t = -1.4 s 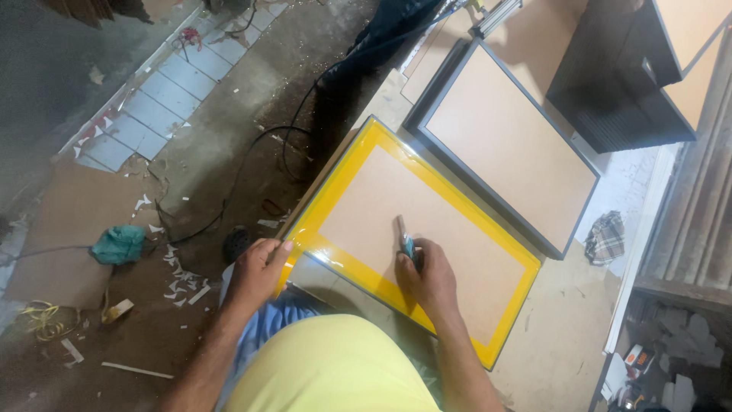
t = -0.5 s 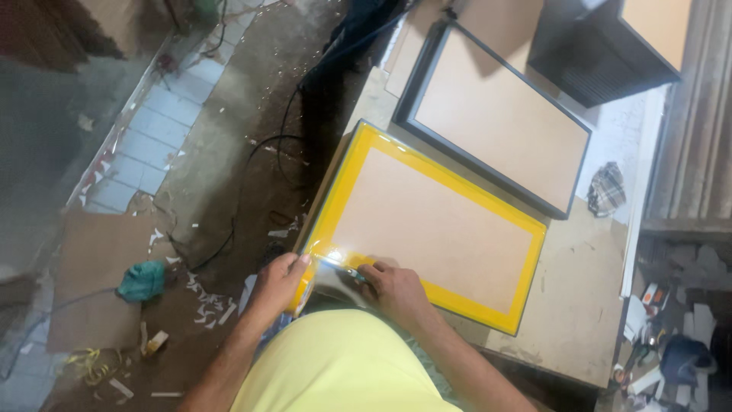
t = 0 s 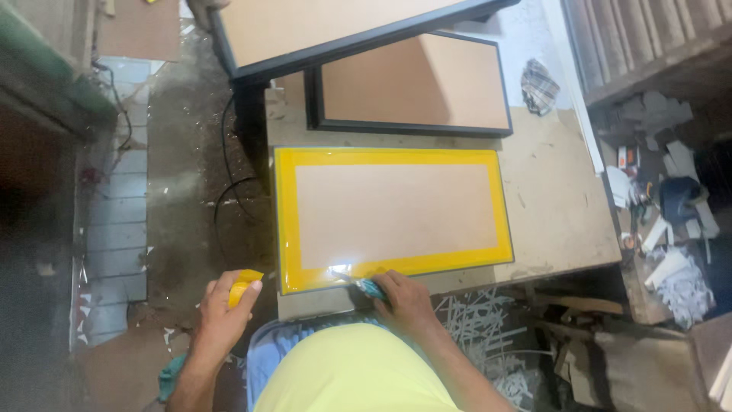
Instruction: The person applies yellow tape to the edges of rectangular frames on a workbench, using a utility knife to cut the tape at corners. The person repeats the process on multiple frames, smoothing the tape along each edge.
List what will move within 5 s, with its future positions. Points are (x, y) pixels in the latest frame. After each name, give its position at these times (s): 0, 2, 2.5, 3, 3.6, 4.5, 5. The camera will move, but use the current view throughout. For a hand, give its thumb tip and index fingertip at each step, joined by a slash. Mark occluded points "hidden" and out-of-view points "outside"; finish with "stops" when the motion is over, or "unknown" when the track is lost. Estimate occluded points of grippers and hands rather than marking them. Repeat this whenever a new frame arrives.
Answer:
teal and red utility knife: (368, 287) (519, 224) (519, 224) (519, 224) (519, 224) (519, 224) (500, 232)
roll of yellow tape: (241, 290) hidden hidden (196, 328) (245, 301) (256, 281) (428, 313)
black-edged rectangular frame with tan backing: (412, 82) (419, 86) (447, 76) (444, 120) (413, 215) (418, 205) (431, 223)
right hand: (376, 298)/(375, 279) (506, 119)/(512, 126) (536, 114)/(529, 127) (534, 183)/(519, 172) (514, 233)/(520, 220) (512, 266)/(515, 251) (498, 242)/(505, 224)

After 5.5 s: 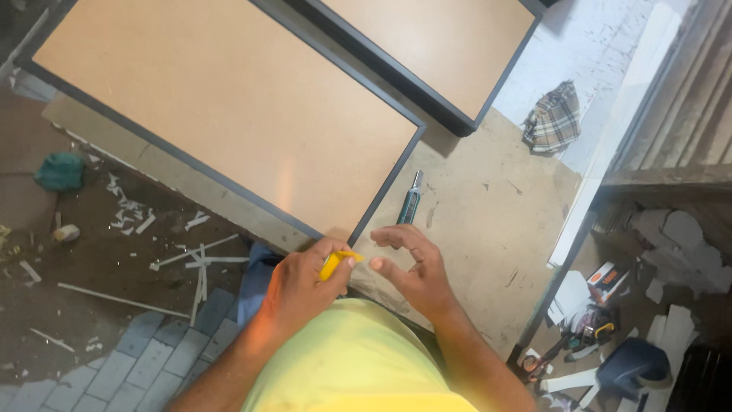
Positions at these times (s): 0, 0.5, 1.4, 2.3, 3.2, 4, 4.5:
teal and red utility knife: (409, 205) (409, 205) (409, 205) (409, 205) (409, 205) (353, 240) (340, 245)
roll of yellow tape: (334, 265) (315, 267) (274, 262) (280, 261) (311, 250) (322, 247) (325, 246)
left hand: (351, 261)/(347, 252) (330, 265)/(324, 241) (283, 249)/(283, 257) (293, 243)/(291, 255) (322, 241)/(315, 245) (322, 233)/(320, 238) (325, 228)/(322, 236)
right hand: (376, 260)/(380, 239) (389, 191)/(394, 190) (380, 114)/(389, 116) (348, 167)/(354, 138) (335, 261)/(341, 223) (342, 249)/(351, 227) (333, 250)/(344, 238)

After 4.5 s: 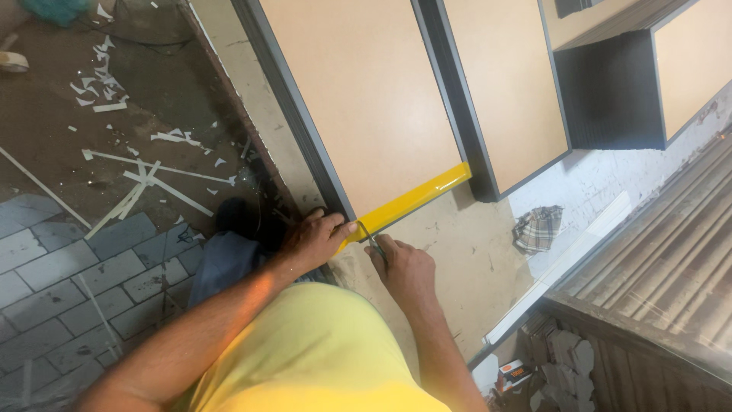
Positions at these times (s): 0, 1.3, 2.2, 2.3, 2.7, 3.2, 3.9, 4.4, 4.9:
teal and red utility knife: (377, 248) (411, 191) (446, 112) stops
roll of yellow tape: (342, 240) (364, 192) (384, 113) (389, 117) outside (264, 1) (265, 3) (297, 29) outside
left hand: (354, 225)/(338, 230) (371, 192)/(361, 187) (393, 123)/(392, 120) (395, 132)/(399, 125) (277, 36)/(257, 20) (271, 15)/(256, 0) (276, 19)/outside (305, 38)/(291, 20) outside
right hand: (368, 251)/(379, 243) (404, 217)/(419, 191) (383, 141)/(380, 146) (383, 148)/(382, 154) (402, 251)/(400, 258) (404, 227)/(407, 232) (341, 193)/(364, 177) (351, 212)/(394, 206) (348, 201)/(395, 195)

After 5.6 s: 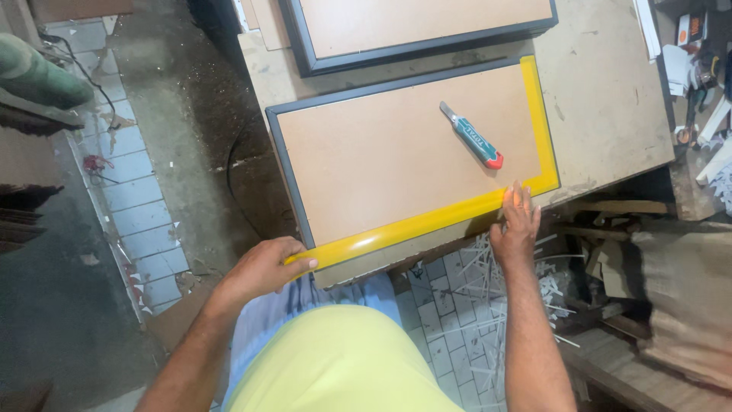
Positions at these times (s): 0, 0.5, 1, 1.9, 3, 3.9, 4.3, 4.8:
teal and red utility knife: (474, 138) (474, 138) (474, 138) (375, 231) (365, 231) (484, 147) stops
roll of yellow tape: (292, 262) (296, 258) (299, 253) (316, 249) (340, 258) (446, 193) (369, 176) (283, 145)
left hand: (314, 264)/(306, 263) (318, 257)/(306, 263) (320, 248)/(310, 253) (332, 247)/(321, 245) (341, 254)/(333, 254) (462, 187)/(455, 175) (395, 172)/(382, 153) (297, 136)/(281, 136)
right hand: (501, 226)/(509, 189) (488, 225)/(508, 186) (345, 270)/(333, 247) (376, 246)/(379, 228) (348, 246)/(364, 232) (475, 173)/(463, 171) (506, 116)/(510, 117) (529, 73)/(533, 75)

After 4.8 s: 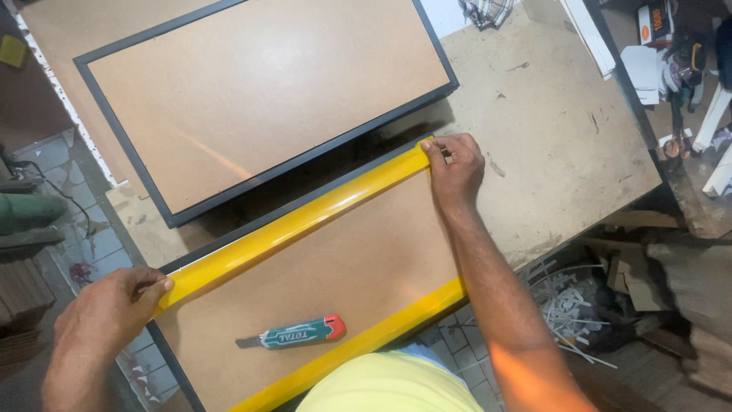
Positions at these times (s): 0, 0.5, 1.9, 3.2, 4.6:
roll of yellow tape: (151, 298) (162, 288) (194, 263) (110, 306) (121, 313)
left hand: (163, 286)/(153, 281) (170, 275)/(161, 273) (182, 261)/(177, 252) (122, 291)/(136, 293) (137, 284)/(143, 288)
right hand: (426, 144)/(432, 144) (429, 143)/(434, 144) (326, 212)/(372, 162) (311, 212)/(349, 162) (111, 379)/(146, 279)

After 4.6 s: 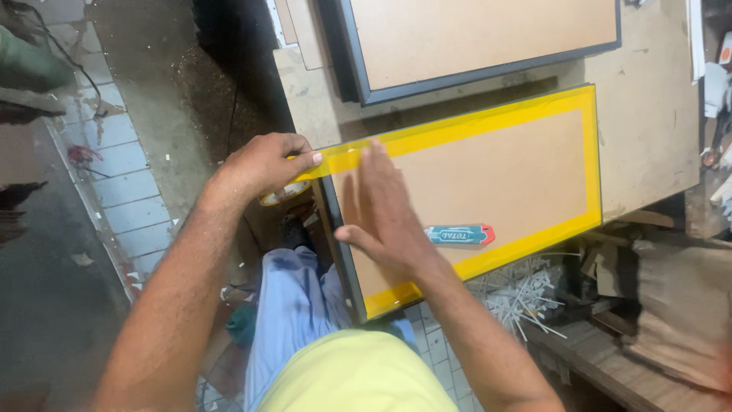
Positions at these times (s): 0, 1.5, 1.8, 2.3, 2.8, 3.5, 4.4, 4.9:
teal and red utility knife: (454, 235) (362, 138) (360, 134) (411, 223) (454, 363) stops
roll of yellow tape: (286, 185) (307, 164) (270, 200) (351, 332) (406, 355) (396, 359) (393, 342) (385, 334)
left hand: (320, 158)/(305, 167) (330, 152)/(311, 162) (319, 163)/(319, 166) (353, 316)/(344, 310) (408, 339)/(400, 335) (396, 354)/(388, 344) (384, 334)/(384, 330) (381, 326)/(377, 321)
right hand: (333, 236)/(368, 149) (329, 146)/(364, 135) (327, 151)/(367, 136) (398, 235)/(423, 211) (408, 331)/(402, 321) (348, 170)/(357, 165) (361, 154)/(357, 138) (381, 320)/(375, 288)

